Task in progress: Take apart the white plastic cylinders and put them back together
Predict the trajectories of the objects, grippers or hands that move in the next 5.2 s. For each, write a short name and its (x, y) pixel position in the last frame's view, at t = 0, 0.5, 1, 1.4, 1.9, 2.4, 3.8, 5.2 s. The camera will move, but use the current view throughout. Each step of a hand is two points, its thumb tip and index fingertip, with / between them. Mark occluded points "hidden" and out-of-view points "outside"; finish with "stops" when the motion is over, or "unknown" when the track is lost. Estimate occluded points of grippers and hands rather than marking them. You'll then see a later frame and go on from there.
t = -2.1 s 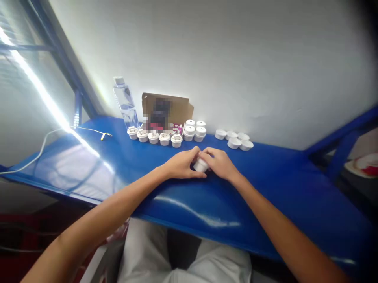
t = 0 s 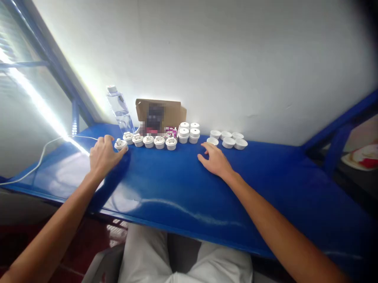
white plastic socket body: (194, 139) (194, 139) (199, 141) (198, 152) (199, 151) (185, 143) (174, 157) (133, 148)
white plastic cap: (194, 132) (194, 132) (200, 135) (205, 147) (204, 151) (202, 150) (203, 134) (203, 134)
white plastic socket body: hidden hidden hidden (194, 133) (194, 133) (194, 133) (194, 133) (193, 150)
white plastic cap: (195, 126) (195, 126) (195, 126) (195, 126) (195, 126) (195, 126) (195, 126) (195, 144)
left hand: (126, 147)/(114, 140) (149, 139)/(146, 134) (200, 138)/(200, 134) (204, 159)/(203, 143) (202, 154)/(203, 147) (183, 133)/(184, 145) (179, 161)/(174, 155) (189, 164)/(188, 158)
right hand: (199, 155)/(198, 145) (202, 153)/(204, 142) (202, 153)/(205, 135) (200, 149)/(204, 138) (204, 141)/(201, 150) (201, 154)/(204, 150) (196, 161)/(197, 158) (193, 147)/(193, 143)

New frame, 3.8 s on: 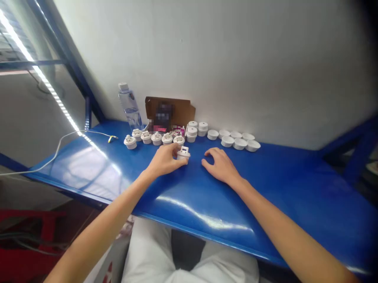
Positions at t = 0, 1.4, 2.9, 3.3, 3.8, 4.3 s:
white plastic socket body: (183, 155) (143, 144) stops
white plastic socket body: (203, 133) (202, 149) (192, 152) (192, 153) (193, 154) (193, 158)
white plastic cap: (203, 126) (204, 142) (215, 150) (214, 149) (215, 140) (215, 140)
left hand: (187, 159)/(182, 153) (198, 162)/(196, 157) (193, 151)/(190, 149) (193, 150)/(190, 150) (192, 151)/(190, 151) (195, 163)/(198, 152)
right hand: (204, 160)/(205, 157) (201, 146)/(201, 142) (211, 152)/(219, 149) (212, 154)/(218, 147) (207, 161)/(208, 151) (198, 165)/(194, 156)

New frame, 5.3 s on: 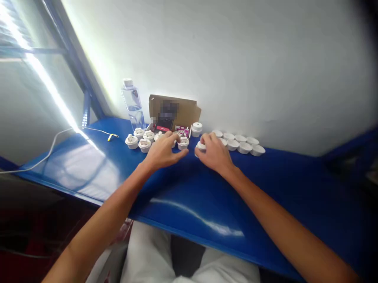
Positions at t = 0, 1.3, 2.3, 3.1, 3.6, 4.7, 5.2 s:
white plastic socket body: (199, 152) (187, 148) (172, 149) (174, 148) (170, 148) stops
white plastic cap: (201, 145) (206, 154) (208, 152) (207, 132) stops
white plastic socket body: (196, 133) (196, 133) (196, 133) (196, 133) (199, 146) (191, 152) (191, 155)
white plastic cap: (197, 127) (197, 127) (197, 127) (197, 127) (200, 140) (208, 158) (207, 155)
left hand: (188, 152)/(183, 146) (189, 151)/(188, 142) (176, 153)/(168, 142) (180, 151)/(171, 138) (195, 166)/(194, 157) (193, 144)/(191, 154) (194, 162)/(194, 150)
right hand: (198, 149)/(199, 144) (204, 158)/(206, 150) (204, 161)/(208, 166) (202, 154)/(199, 147) (199, 144)/(198, 133) (205, 165)/(202, 152) (206, 160)/(210, 154)

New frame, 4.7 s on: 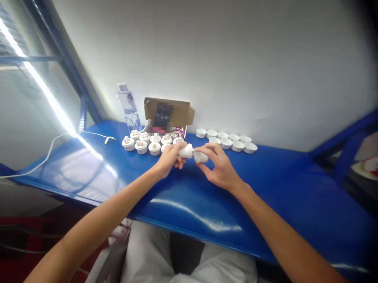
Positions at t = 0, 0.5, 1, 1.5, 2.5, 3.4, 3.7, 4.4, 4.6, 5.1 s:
white plastic cap: (201, 156) (201, 153) (204, 139) stops
left hand: (187, 143)/(186, 153) (188, 160)/(188, 149) (193, 161)/(187, 154) (185, 159)/(186, 151) (191, 163)/(192, 163) (198, 162)/(203, 165) (199, 164)/(204, 166) (196, 160)/(201, 163) (202, 164)/(206, 162) (215, 190)/(208, 160)
right hand: (199, 163)/(196, 151) (201, 159)/(205, 153) (198, 166)/(196, 159) (198, 166)/(196, 162) (198, 166)/(197, 162) (220, 161)/(217, 161) (219, 162)/(216, 159) (218, 162)/(213, 158) (214, 161)/(212, 154) (207, 171)/(209, 152)

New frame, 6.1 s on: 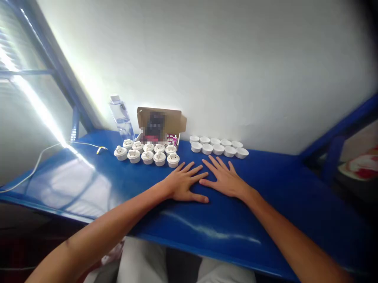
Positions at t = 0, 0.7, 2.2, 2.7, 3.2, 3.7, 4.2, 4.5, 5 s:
white plastic cap: (194, 139) (194, 139) (194, 139) (194, 139) (194, 139) (194, 139) (194, 147) (194, 152) (194, 160)
white plastic socket body: (173, 160) hidden (191, 167) (192, 164) (193, 165) (193, 167) (184, 144) stops
white plastic cap: (196, 147) (196, 147) (200, 168) (201, 165) (202, 167) (201, 164) (184, 138) stops
white plastic socket body: (171, 149) (171, 149) (171, 149) (171, 149) (171, 149) (171, 149) (171, 152) (171, 151) (178, 158)
right hand: (203, 179)/(203, 160) (200, 166)/(197, 149) (199, 177)/(198, 164) (200, 168)/(203, 158) (203, 167)/(202, 160) (199, 166)/(203, 157) (186, 140)/(184, 136) (187, 141)/(185, 130) (196, 168)/(191, 154)

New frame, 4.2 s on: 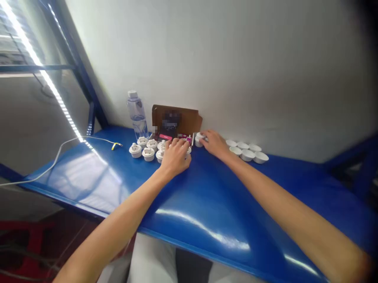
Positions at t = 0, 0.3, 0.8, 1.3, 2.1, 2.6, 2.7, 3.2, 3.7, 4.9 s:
white plastic cap: (211, 149) (211, 153) (210, 161) (202, 148) (223, 165) (225, 165) (224, 166) (221, 167) (222, 165) hidden
white plastic socket body: (187, 151) (187, 150) (194, 158) (198, 160) (216, 176) (212, 165) (211, 164) (210, 167) (211, 165) (197, 144)
left hand: (189, 153)/(190, 149) (186, 154)/(189, 148) (197, 161)/(198, 155) (200, 163)/(200, 158) (220, 186)/(215, 165) (216, 172)/(216, 162) (216, 169)/(216, 162) (215, 161)/(210, 169) (219, 167)/(213, 164) (177, 161)/(172, 156)
right hand: (201, 139)/(199, 135) (201, 140)/(199, 128) (213, 169)/(207, 155) (197, 152)/(198, 143) (222, 172)/(216, 158) (222, 174)/(220, 158) (221, 175)/(219, 158) (219, 176)/(217, 161) (220, 172)/(218, 159) (199, 143)/(197, 139)

